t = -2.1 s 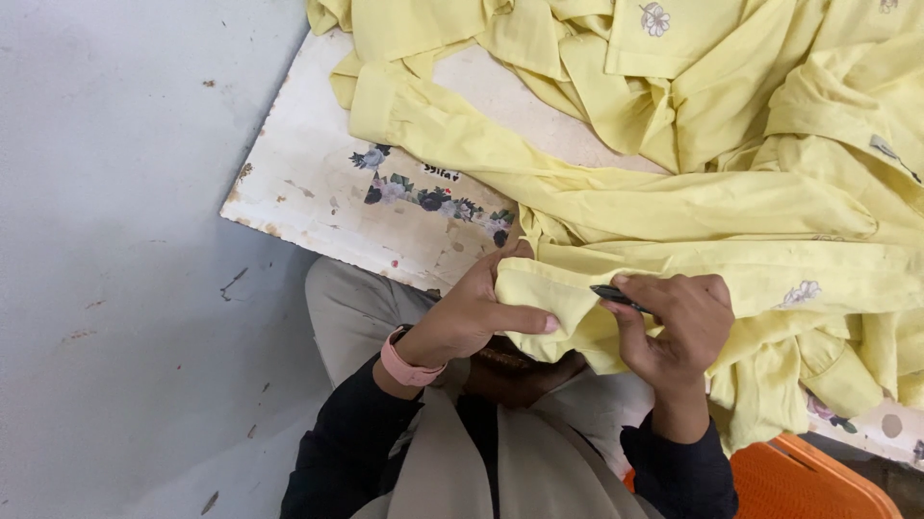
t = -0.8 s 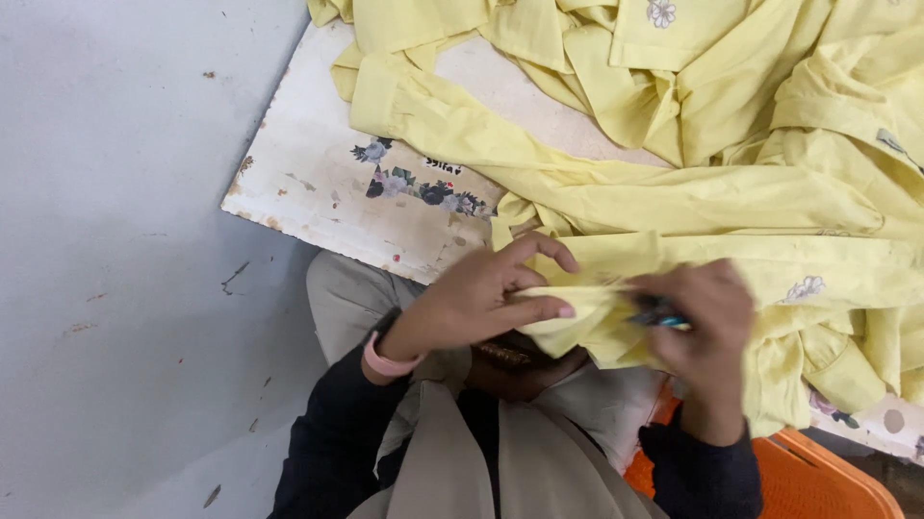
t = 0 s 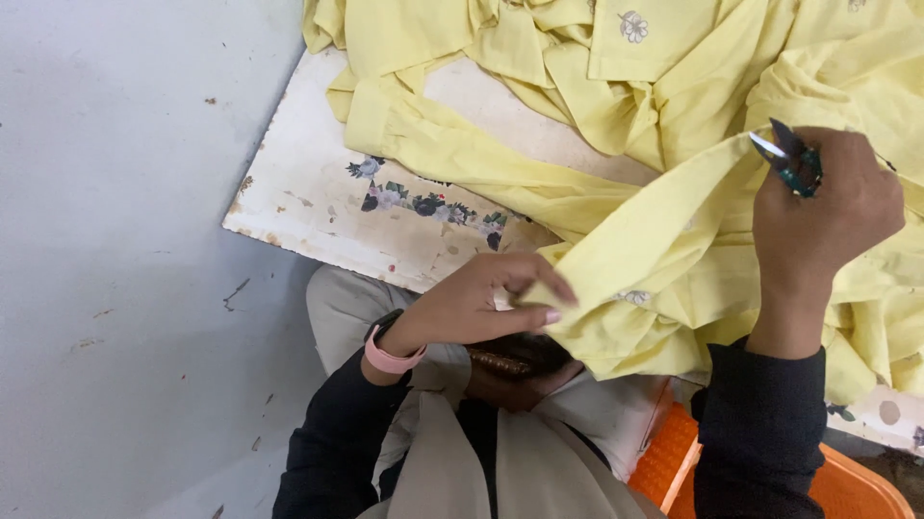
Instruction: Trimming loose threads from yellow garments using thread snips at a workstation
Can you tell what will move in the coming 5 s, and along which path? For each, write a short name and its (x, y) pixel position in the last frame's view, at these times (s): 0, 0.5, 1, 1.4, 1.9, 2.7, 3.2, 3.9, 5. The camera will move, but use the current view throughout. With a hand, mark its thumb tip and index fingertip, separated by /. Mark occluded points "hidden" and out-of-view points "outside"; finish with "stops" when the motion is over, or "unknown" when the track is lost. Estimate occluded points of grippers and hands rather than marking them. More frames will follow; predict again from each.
black and teal thread snips: (791, 161) (810, 241) (756, 262) (722, 324) (655, 285) (719, 296) (634, 278) (699, 294) (735, 272)
yellow shirt with embroidered flowers: (707, 259) (709, 263) (703, 266) (737, 247) (738, 254) (729, 247) (733, 253) (727, 242) (703, 254)
left hand: (555, 313)/(567, 292) (568, 250)/(554, 232) (629, 282)/(609, 261) (625, 292)/(585, 239) (618, 299)/(611, 262) (604, 296)/(614, 250) (602, 290)/(576, 274) (582, 288)/(574, 263) (581, 322)/(595, 279)
right hand: (792, 133)/(794, 141) (767, 224)/(780, 238) (708, 245)/(730, 241) (668, 285)/(670, 287) (658, 279)/(668, 271) (693, 275)/(688, 278) (634, 278)/(651, 264) (674, 275)/(670, 274) (729, 248)/(708, 240)

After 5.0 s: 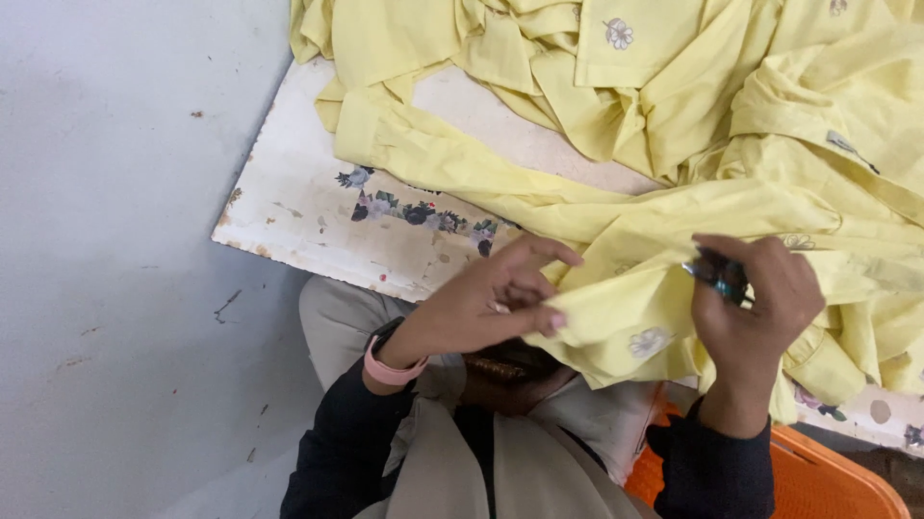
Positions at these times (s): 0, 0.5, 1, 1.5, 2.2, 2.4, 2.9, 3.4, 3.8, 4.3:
black and teal thread snips: (719, 275) (630, 312) (603, 312) (651, 352) (660, 359) (653, 382) (669, 391) (632, 341) (622, 340) (650, 308)
yellow shirt with embroidered flowers: (686, 259) (711, 268) (706, 268) (710, 268) (716, 274) (716, 273) (704, 273) (700, 274) (699, 275) (671, 258)
left hand: (566, 330)/(579, 286) (604, 331)/(621, 262) (600, 341)/(622, 268) (599, 311)/(620, 277) (604, 329)/(625, 291) (607, 340)/(632, 297) (592, 327)/(618, 273) (582, 342)/(618, 290) (584, 341)/(619, 290) (464, 186)/(460, 151)
right hand: (713, 252)/(691, 245) (634, 306)/(656, 302) (632, 315)/(618, 304) (621, 343)/(652, 327) (623, 350)/(659, 331) (626, 341)/(635, 332) (630, 370)/(630, 367) (618, 339)/(632, 328) (613, 333)/(630, 332) (605, 309)/(630, 285)

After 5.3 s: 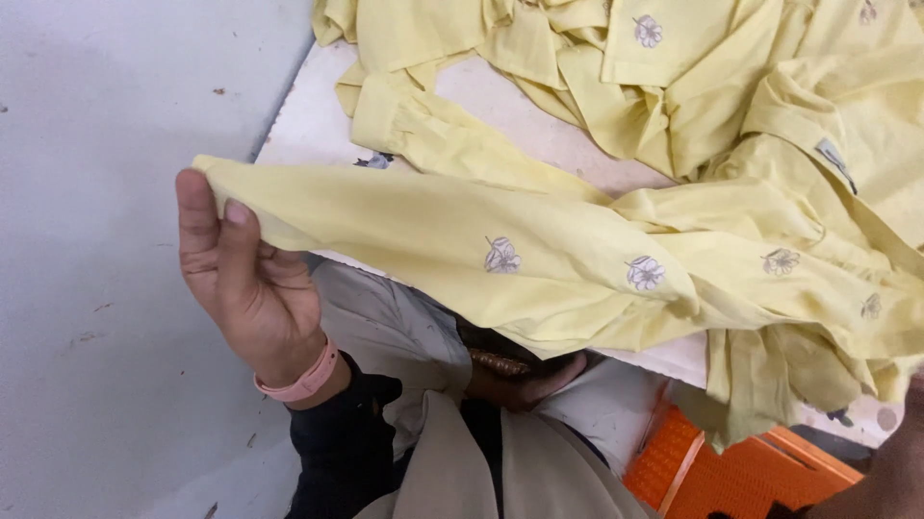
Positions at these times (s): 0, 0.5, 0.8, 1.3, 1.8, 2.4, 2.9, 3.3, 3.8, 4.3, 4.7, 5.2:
black and teal thread snips: hidden hidden hidden (678, 304) (694, 323) (698, 314) (666, 342) (661, 302) (632, 292) (623, 292) (642, 296) (739, 257)
yellow shirt with embroidered flowers: (671, 267) (705, 313) (742, 246) (766, 247) (787, 248) (784, 250) (779, 259) (775, 260) (771, 260) (767, 258) (769, 259) (806, 272)
left hand: (239, 215)/(194, 175) (256, 245)/(195, 211) (526, 182)/(514, 145) (619, 261)/(590, 238) (638, 281)/(648, 259) (608, 285)/(625, 267) (595, 256)/(592, 244) (591, 272)/(585, 251) (594, 281)/(589, 268) (591, 287)/(596, 290) (615, 298)/(608, 271) (569, 273)/(560, 265)

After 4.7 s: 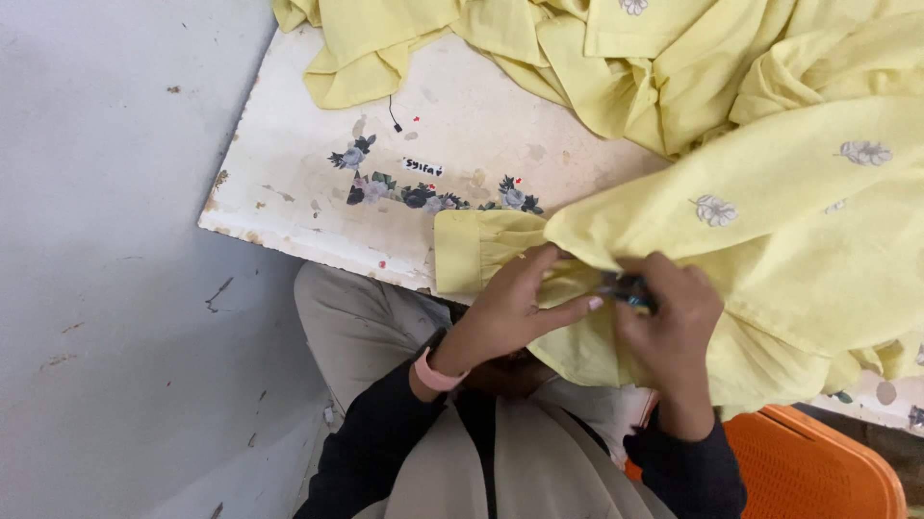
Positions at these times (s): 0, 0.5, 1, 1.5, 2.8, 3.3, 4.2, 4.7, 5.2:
black and teal thread snips: (628, 290) (727, 246) (591, 286) (588, 298) outside (717, 75) (609, 195) (612, 20) outside
yellow shirt with embroidered flowers: (758, 248) (798, 262) (742, 251) (743, 253) (705, 208) (740, 178) (784, 219) (793, 214) (672, 195)
left hand: (596, 297)/(589, 267) (548, 272)/(538, 263) (548, 269)/(541, 258) (537, 265)/(553, 258) (624, 316)/(630, 308) (484, 134)/(492, 124) (541, 227)/(567, 204) (575, 265)/(547, 265) (526, 242)/(499, 216)
right hand: (610, 283)/(618, 264) (686, 212)/(715, 191) (564, 292)/(582, 263) (562, 299)/(574, 279) outside unknown

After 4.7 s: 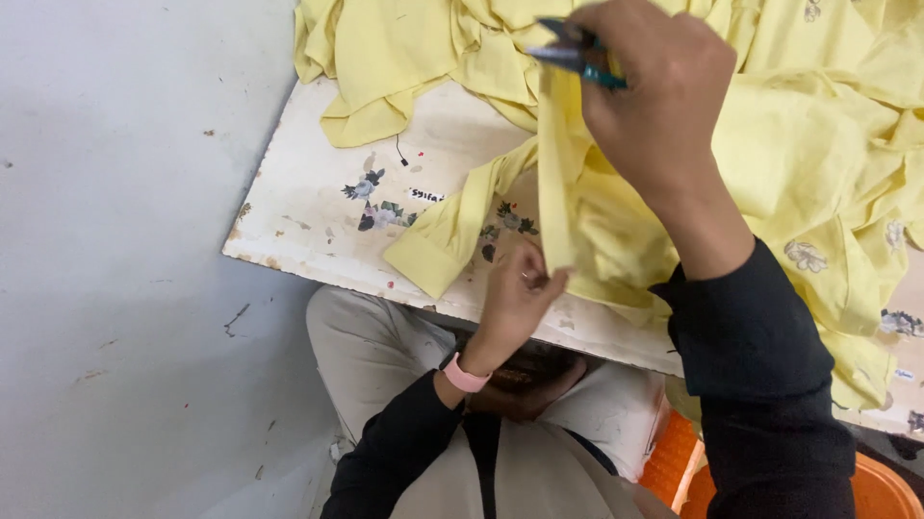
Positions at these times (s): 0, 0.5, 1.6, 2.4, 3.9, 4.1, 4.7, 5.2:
black and teal thread snips: (580, 58) (671, 18) (556, 265) (535, 299) (582, 291) (600, 309) (623, 340) (573, 329)
yellow shirt with embroidered flowers: (758, 216) (654, 209) (662, 233) (662, 234) (648, 240) stops
left hand: (568, 272)/(543, 273) (522, 251)/(497, 230) (500, 257)/(507, 254) (517, 262)/(525, 268) (468, 274)/(448, 262) (514, 335)/(506, 310) (567, 322)/(534, 284) (556, 325)/(543, 294)
right hand: (603, 37)/(575, 33) (652, 30)/(672, 7) (513, 257)/(518, 250) (520, 289)/(524, 281) (598, 272)/(572, 269) (621, 286)/(599, 299) (593, 339)/(611, 319) (568, 324)/(572, 319)

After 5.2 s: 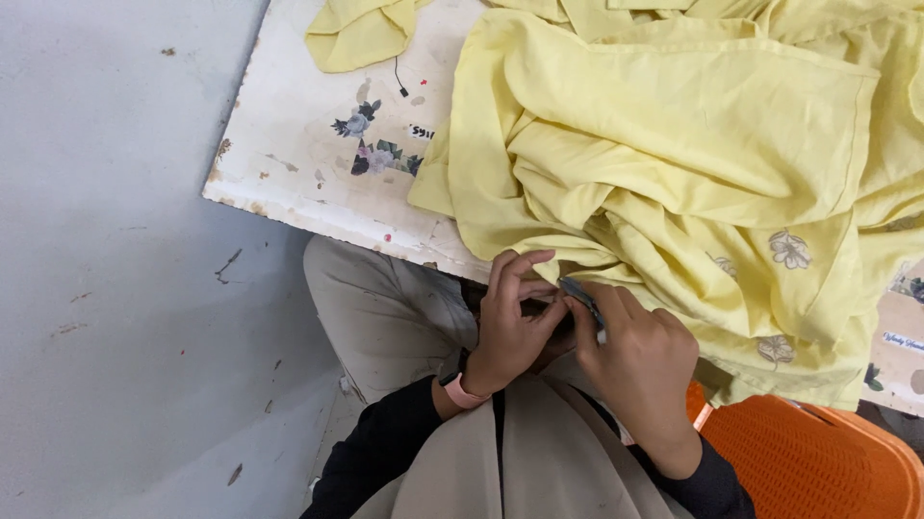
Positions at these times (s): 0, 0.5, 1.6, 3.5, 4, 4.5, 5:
black and teal thread snips: (582, 298) (595, 305) (596, 312) hidden hidden (854, 267) (695, 305)
yellow shirt with embroidered flowers: (679, 199) (677, 196) (675, 196) (703, 196) (696, 194) (691, 192) (697, 185)
left hand: (563, 292)/(551, 257) (549, 282)/(547, 243) (554, 287)/(548, 254) (418, 210)/(421, 204) (497, 80)/(479, 41) (503, 323)/(519, 315) (528, 286)/(535, 238)

